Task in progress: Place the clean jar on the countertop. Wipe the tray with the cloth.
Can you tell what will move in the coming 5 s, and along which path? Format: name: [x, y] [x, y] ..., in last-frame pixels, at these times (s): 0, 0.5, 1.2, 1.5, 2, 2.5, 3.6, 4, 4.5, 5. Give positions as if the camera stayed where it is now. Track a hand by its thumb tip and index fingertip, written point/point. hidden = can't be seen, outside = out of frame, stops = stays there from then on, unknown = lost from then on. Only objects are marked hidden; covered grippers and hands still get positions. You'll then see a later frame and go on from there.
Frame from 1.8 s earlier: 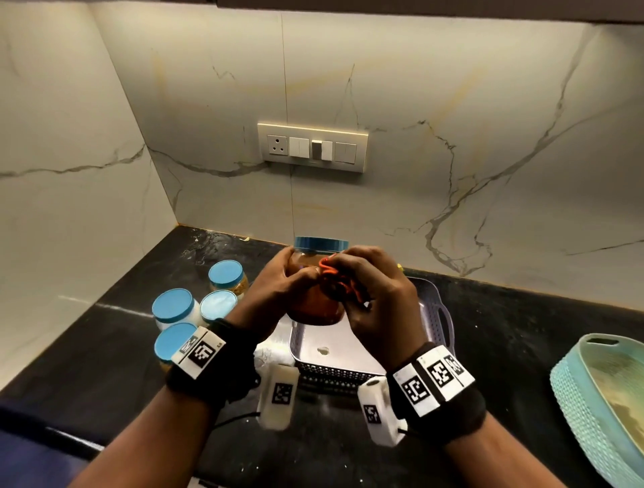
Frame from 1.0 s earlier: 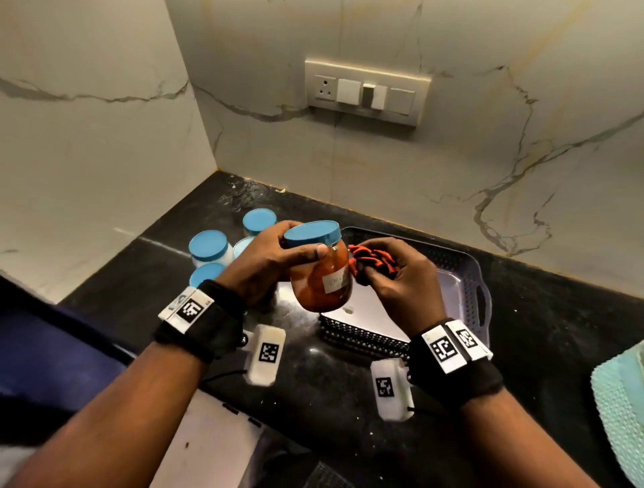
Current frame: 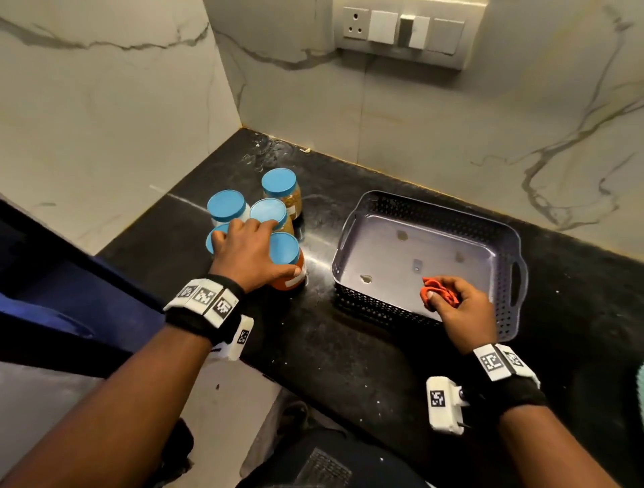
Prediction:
orange cloth: [439, 292] [492, 352] [498, 295] [493, 297] [376, 258] [435, 290] [502, 321] [374, 265] [468, 325] [483, 349]
gray perforated plastic tray: [427, 266] [427, 266] [459, 288] [451, 281] [453, 275] [456, 281] [448, 281] [452, 278] [450, 277] [456, 283]
left hand: [297, 265]/[274, 224] [376, 275]/[351, 247] [377, 300]/[365, 267] [372, 300]/[368, 271] [380, 289]/[373, 266] [366, 291]/[361, 262] [363, 290]/[359, 267] [369, 293]/[366, 255] [365, 289]/[363, 254] [363, 290]/[360, 250]
right hand: [427, 295]/[429, 281] [478, 355]/[480, 336] [508, 293]/[513, 280] [488, 302]/[507, 297] [380, 259]/[384, 253] [449, 300]/[454, 303] [508, 323]/[507, 325] [380, 273]/[373, 272] [468, 325]/[468, 328] [373, 304]/[370, 301]

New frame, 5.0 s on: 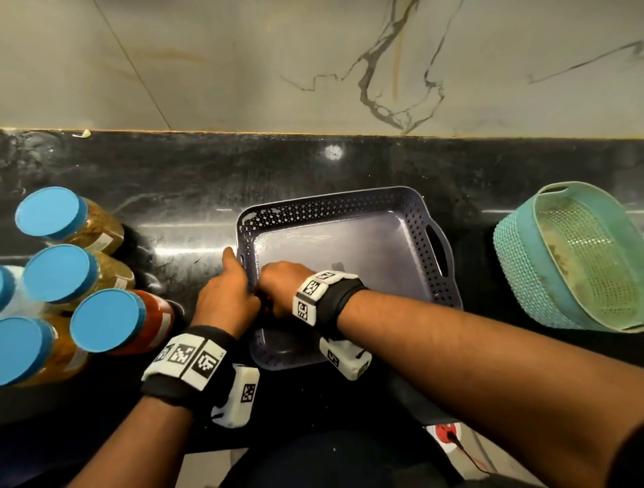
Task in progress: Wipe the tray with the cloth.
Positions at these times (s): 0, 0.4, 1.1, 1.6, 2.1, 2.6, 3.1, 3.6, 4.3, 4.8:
orange cloth: [389, 290] [407, 304] [299, 305] [237, 248] [220, 223] [299, 179] [310, 192] [317, 214] [237, 244] [324, 345]
gray perforated plastic tray: [344, 274] [339, 272] [318, 249] [323, 268] [313, 260] [314, 261] [317, 264] [317, 267] [323, 276] [322, 283]
left hand: [254, 296]/[228, 249] [247, 293]/[237, 250] [253, 268]/[222, 239] [246, 269]/[236, 267] [229, 251]/[218, 252] [228, 251]/[219, 249] [225, 255]/[219, 252] [226, 262]/[217, 254] [235, 265]/[227, 262] [235, 268]/[224, 256]
right hand: [271, 306]/[267, 301] [404, 302]/[408, 298] [307, 308]/[292, 300] [247, 254]/[237, 253] [230, 234]/[227, 224] [302, 178]/[306, 183] [315, 191]/[320, 196] [322, 214]/[322, 221] [252, 252]/[256, 255] [331, 338]/[337, 332]

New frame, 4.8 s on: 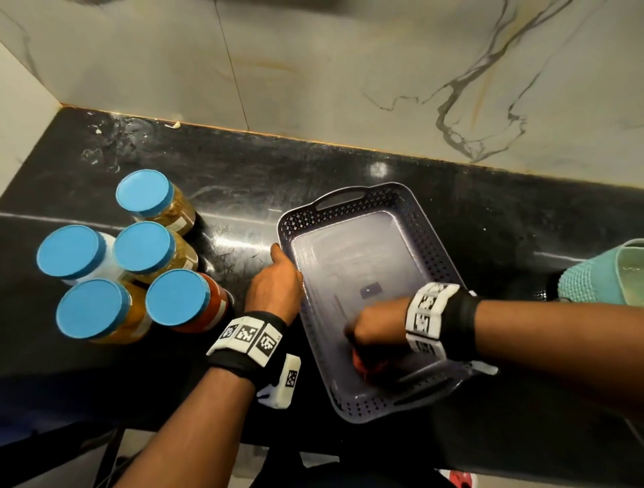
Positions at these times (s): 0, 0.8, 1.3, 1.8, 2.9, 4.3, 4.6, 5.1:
orange cloth: [366, 362] [333, 304] [359, 331] [342, 332] [293, 263] [301, 274] [353, 340] [425, 343]
gray perforated plastic tray: [372, 299] [371, 294] [374, 293] [377, 282] [395, 273] [401, 294] [395, 299] [400, 306]
left hand: [291, 270]/[282, 256] [287, 271]/[277, 259] [291, 270]/[282, 261] [315, 299]/[283, 256] [298, 288]/[273, 255] [292, 289]/[284, 262] [291, 287]/[287, 276] [321, 247]/[321, 246]
right hand: [375, 356]/[381, 352] [339, 306]/[339, 302] [354, 326]/[365, 326] [345, 333]/[334, 323] [304, 282]/[296, 278] [307, 281]/[309, 280] [345, 335]/[359, 339] [434, 348]/[435, 358]

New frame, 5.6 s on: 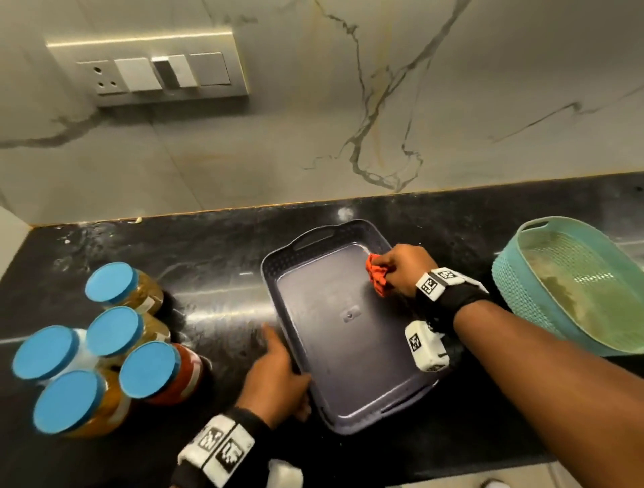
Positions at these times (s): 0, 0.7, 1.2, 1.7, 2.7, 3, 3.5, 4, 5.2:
orange cloth: [377, 273] [341, 271] [316, 266] [309, 274] [304, 300] [302, 309] [310, 306] [311, 298] [337, 373]
gray perforated plastic tray: [352, 322] [374, 331] [387, 324] [392, 312] [390, 310] [393, 311] [392, 309] [394, 308] [381, 305]
left hand: [306, 377]/[270, 327] [281, 302]/[278, 274] [303, 307]/[297, 271] [307, 309]/[299, 273] [302, 324]/[301, 278] [299, 330]/[313, 275] [303, 346]/[295, 275] [303, 343]/[294, 281] [290, 319]/[290, 336]
right hand: [383, 270]/[371, 271] [347, 275]/[339, 271] [318, 277]/[312, 267] [317, 289]/[310, 276] [307, 311]/[301, 300] [308, 324]/[304, 313] [313, 321]/[309, 308] [311, 307]/[312, 296] [344, 365]/[341, 370]

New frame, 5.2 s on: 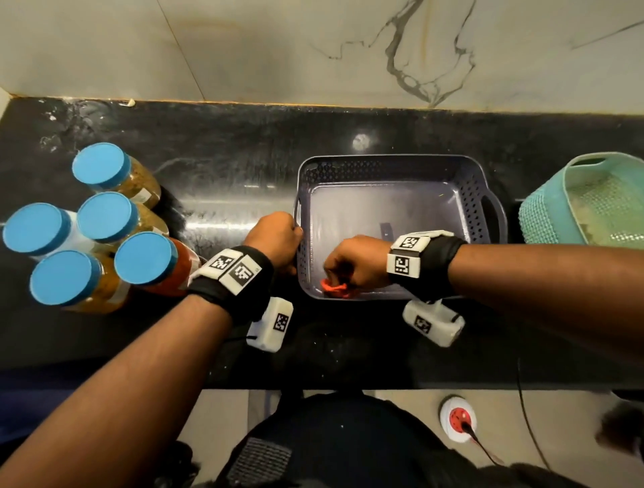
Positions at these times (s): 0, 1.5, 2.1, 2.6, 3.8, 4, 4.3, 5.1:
orange cloth: [337, 288] [340, 281] [359, 288] [413, 300] [367, 285] [311, 292] [410, 286] [360, 282]
gray perforated plastic tray: [394, 226] [379, 225] [367, 230] [363, 223] [353, 209] stops
left hand: [295, 229]/[293, 246] [276, 219]/[275, 229] [264, 213]/[261, 220] [275, 190]/[259, 196] [291, 236]/[283, 231] [291, 236]/[280, 228] [283, 239]/[273, 229] [291, 201]/[275, 207]
right hand: [345, 282]/[343, 285] [356, 277]/[331, 278] [367, 284]/[351, 284] [440, 327]/[408, 304] [364, 288]/[363, 286] [319, 294]/[322, 294] [414, 284]/[424, 286] [375, 301]/[352, 294]

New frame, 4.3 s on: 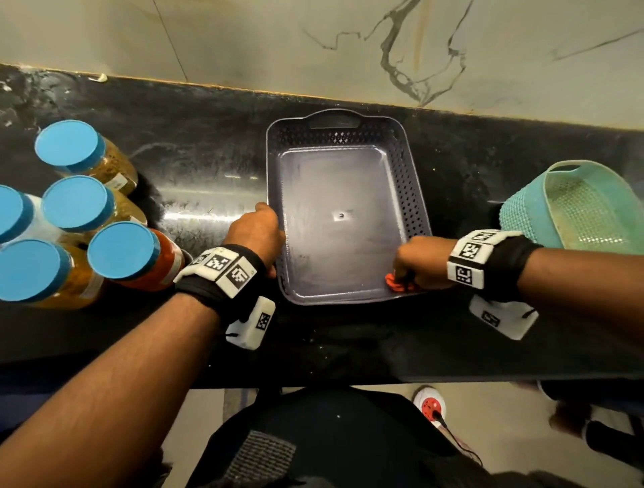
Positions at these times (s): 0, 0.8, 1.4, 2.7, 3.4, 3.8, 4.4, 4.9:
orange cloth: [399, 283] [352, 279] [324, 299] [357, 275] [417, 255] [420, 254] [425, 254] [420, 212]
gray perforated plastic tray: [345, 207] [348, 205] [355, 223] [361, 217] [357, 212] [357, 212] [355, 210] [338, 198]
left hand: [273, 233]/[262, 222] [283, 194]/[264, 199] [241, 221]/[240, 209] [272, 253]/[263, 242] [271, 238]/[254, 224] [264, 235]/[254, 222] [263, 233]/[253, 220] [246, 227]/[233, 215]
right hand: [404, 281]/[413, 283] [366, 298]/[343, 290] [328, 301]/[339, 301] [364, 279]/[369, 279] [432, 258]/[440, 252] [331, 280]/[326, 277] [429, 253]/[436, 248] [429, 219]/[433, 214]

